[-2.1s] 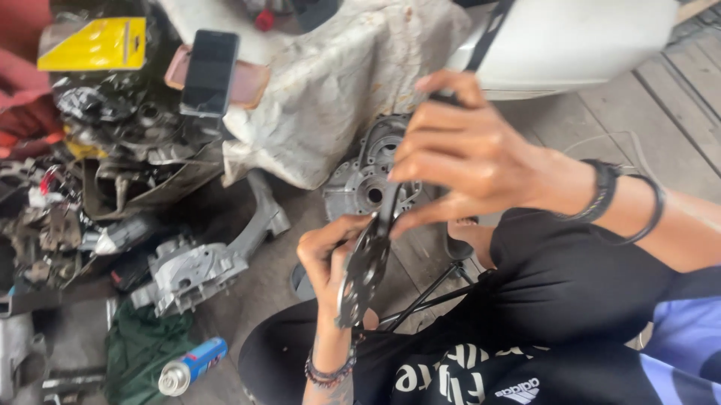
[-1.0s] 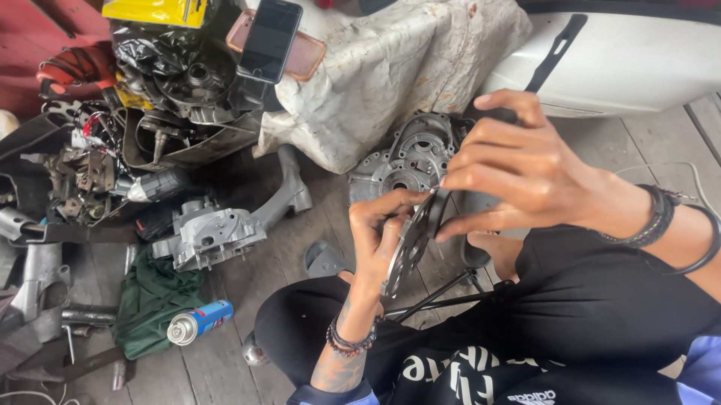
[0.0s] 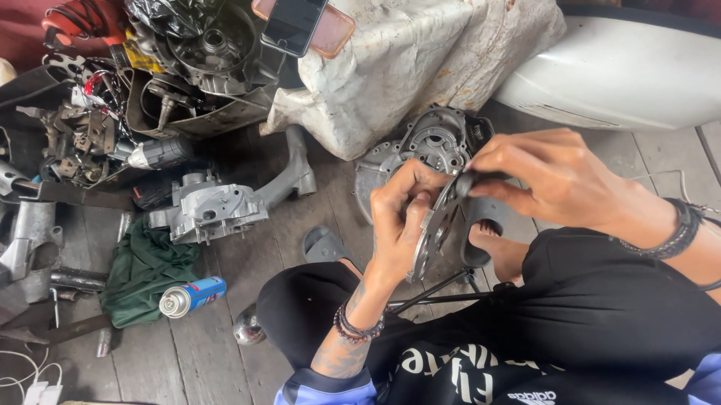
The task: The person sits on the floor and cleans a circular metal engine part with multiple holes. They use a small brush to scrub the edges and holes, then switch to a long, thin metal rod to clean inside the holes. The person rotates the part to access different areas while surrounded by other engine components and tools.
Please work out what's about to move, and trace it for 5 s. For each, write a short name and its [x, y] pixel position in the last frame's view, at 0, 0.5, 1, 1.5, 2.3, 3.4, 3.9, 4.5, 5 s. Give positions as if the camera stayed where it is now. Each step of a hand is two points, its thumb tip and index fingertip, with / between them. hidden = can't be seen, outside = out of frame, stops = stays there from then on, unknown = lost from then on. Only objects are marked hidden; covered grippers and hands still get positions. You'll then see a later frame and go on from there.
round metal plate with holes: [435, 230] [432, 232] [428, 234] [428, 234] [417, 224] [410, 212] [418, 211] [422, 195] [420, 192]
long thin dark rod: [496, 178] [484, 188] [493, 179] [490, 179] [472, 206] [503, 176] [503, 191] [522, 153] [507, 186]
left hand: [421, 195]/[447, 193] [417, 197]/[445, 199] [417, 197]/[438, 206] [417, 200]/[438, 209] [410, 186]/[428, 200] [416, 180]/[413, 188] [431, 184]/[426, 172] [422, 207]/[407, 134] [454, 198]/[402, 129]
right hand: [469, 193]/[479, 171] [464, 198]/[491, 184] [469, 189]/[490, 176] [473, 186]/[488, 171] [453, 217]/[478, 204] [454, 210]/[463, 185] [454, 223]/[470, 196] [465, 173]/[489, 157] [456, 212]/[476, 194]

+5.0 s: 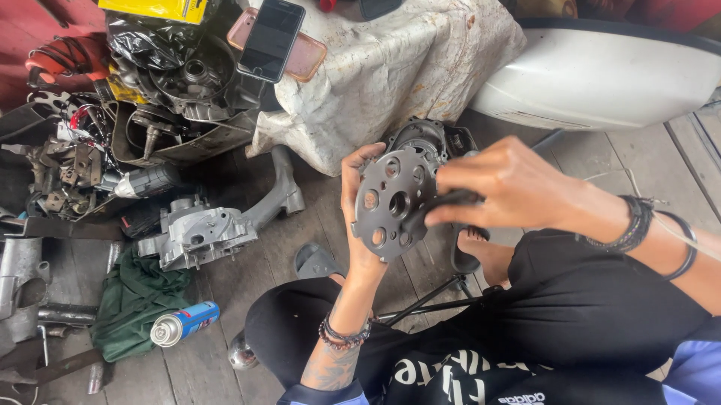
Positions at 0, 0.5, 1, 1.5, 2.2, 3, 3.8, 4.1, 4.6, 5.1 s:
round metal plate with holes: [394, 205] [417, 197] [450, 212] [466, 217] [475, 218] [476, 250] [545, 357] outside outside outside
long thin dark rod: [475, 194] [516, 179] [549, 214] [555, 229] [536, 253] [534, 265] outside outside outside outside
left hand: [425, 209]/[374, 146] [416, 159]/[412, 129] [416, 192]/[444, 189] [437, 242]/[454, 197] [460, 257]/[477, 150] [483, 332]/[439, 182] outside/[448, 300] outside/[493, 365] outside outside
right hand: [430, 221]/[448, 203] [459, 198]/[462, 172] [528, 243]/[517, 215] [528, 248]/[545, 227] [509, 278]/[509, 254] [497, 282]/[505, 260] [653, 400]/[646, 354] outside outside outside

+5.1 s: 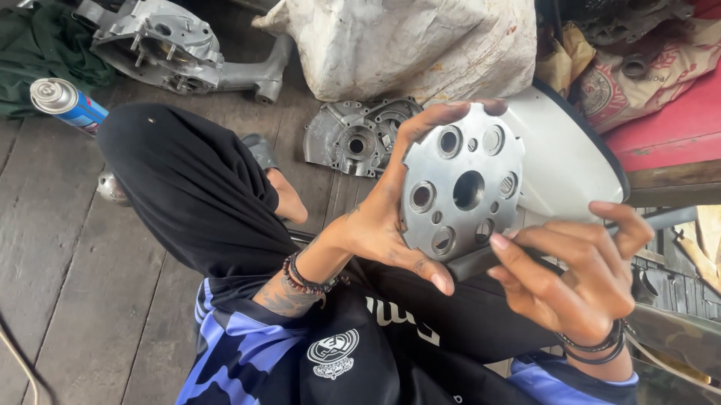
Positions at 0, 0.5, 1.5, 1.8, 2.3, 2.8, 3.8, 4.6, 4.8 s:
round metal plate with holes: [463, 189] [484, 194] [494, 215] [475, 195] [481, 201] [486, 203] [476, 204] [495, 108] [501, 54]
long thin dark rod: [575, 236] [590, 224] [584, 211] [562, 204] [570, 196] [567, 202] [560, 196] [625, 66] [638, 59]
left hand: [442, 291]/[459, 111] [453, 289]/[482, 121] [467, 306]/[519, 143] [446, 291]/[480, 121] [461, 296]/[489, 128] [456, 291]/[482, 131] [443, 283]/[475, 128] [460, 173]/[494, 13] [473, 98]/outside
right hand: [497, 260]/[493, 239] [508, 245]/[516, 225] [527, 235]/[523, 212] [510, 230]/[512, 208] [525, 211]/[526, 193] [494, 221]/[504, 197] [510, 188]/[515, 179] [716, 10]/[713, 24] [691, 16]/outside

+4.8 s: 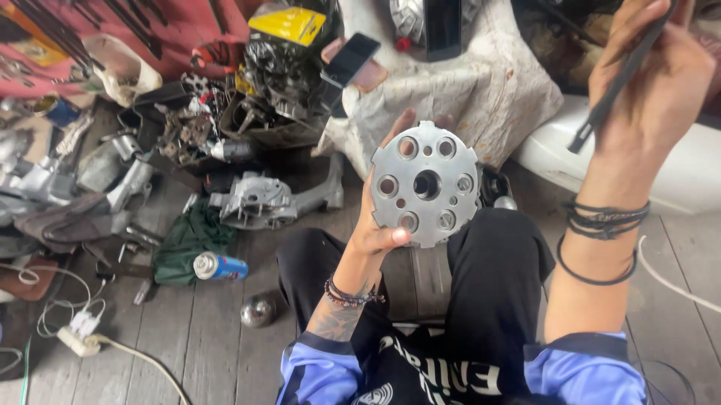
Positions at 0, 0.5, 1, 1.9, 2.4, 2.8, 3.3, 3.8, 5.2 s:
round metal plate with holes: [425, 185] [413, 114] [392, 122] [398, 131] [389, 128] [380, 126] [384, 122] [384, 122] [390, 125]
long thin dark rod: [625, 74] [520, 75] [485, 95] [487, 111] [483, 111] [474, 100] [489, 90] [475, 98] [472, 110]
left hand: [404, 235]/[405, 116] [390, 111]/[420, 58] [363, 116]/[401, 77] [363, 133]/[396, 84] [357, 129]/[390, 74] [345, 127]/[382, 76] [352, 120]/[392, 78] [350, 113]/[395, 79] [364, 125]/[400, 97]
right hand: [657, 18]/outside [513, 72]/[484, 91] [447, 117]/[447, 115] [444, 124]/[443, 124] [430, 128]/[432, 122] [426, 117]/[425, 115] [445, 103]/[447, 104] [430, 114]/[432, 115] [441, 120]/[448, 122]

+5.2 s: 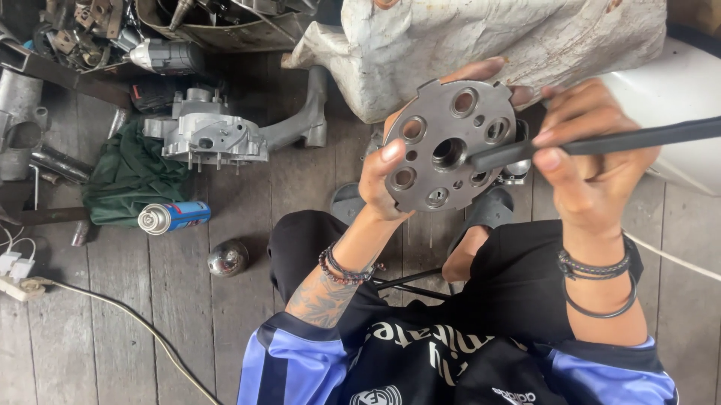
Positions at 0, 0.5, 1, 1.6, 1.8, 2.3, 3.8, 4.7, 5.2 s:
round metal plate with holes: [449, 147] [436, 137] [430, 139] [431, 136] [432, 136] [428, 132] [474, 171] [472, 174] [470, 177]
long thin dark rod: [603, 144] [587, 168] [586, 160] [581, 172] [587, 158] [578, 171] [652, 118] [632, 132] [657, 123]
left hand: [404, 142]/[474, 89] [374, 128]/[467, 50] [370, 130]/[462, 51] [366, 127]/[458, 48] [366, 128]/[461, 46] [359, 119]/[454, 44] [449, 162]/[482, 171] [452, 159]/[448, 177] [451, 162]/[511, 153]
right hand: [536, 145]/[543, 144] [492, 179]/[495, 175] [508, 164]/[515, 162] [481, 187]/[486, 185] [507, 167]/[511, 165] [473, 187]/[479, 183] [625, 124]/[616, 114] [579, 144]/[572, 137] [639, 126]/[628, 114]

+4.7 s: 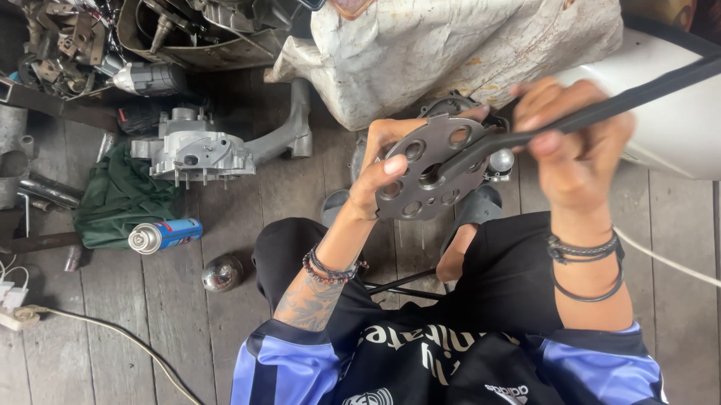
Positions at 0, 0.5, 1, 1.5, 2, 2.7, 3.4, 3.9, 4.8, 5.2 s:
round metal plate with holes: [431, 169] [431, 172] [429, 168] [430, 168] [431, 171] [417, 158] [425, 152] [435, 149] [430, 161] [431, 165]
long thin dark rod: [580, 119] [601, 109] [585, 120] [597, 116] [615, 103] [601, 112] [597, 105] [591, 104] [613, 103] [632, 98]
left hand: [407, 156]/[413, 174] [408, 158]/[470, 147] [403, 154]/[467, 130] [403, 154]/[462, 141] [402, 158]/[465, 139] [376, 145]/[445, 123] [372, 136]/[431, 95] [424, 134]/[477, 105] [401, 138]/[462, 130] [405, 145]/[461, 137]
right hand: [533, 135]/[529, 128] [582, 113]/[577, 103] [535, 133]/[531, 127] [532, 136]/[531, 126] [582, 111]/[572, 105] [545, 124]/[541, 122] [544, 114]/[532, 117] [545, 111]/[530, 111] [557, 111]/[556, 106] [575, 104]/[574, 101]

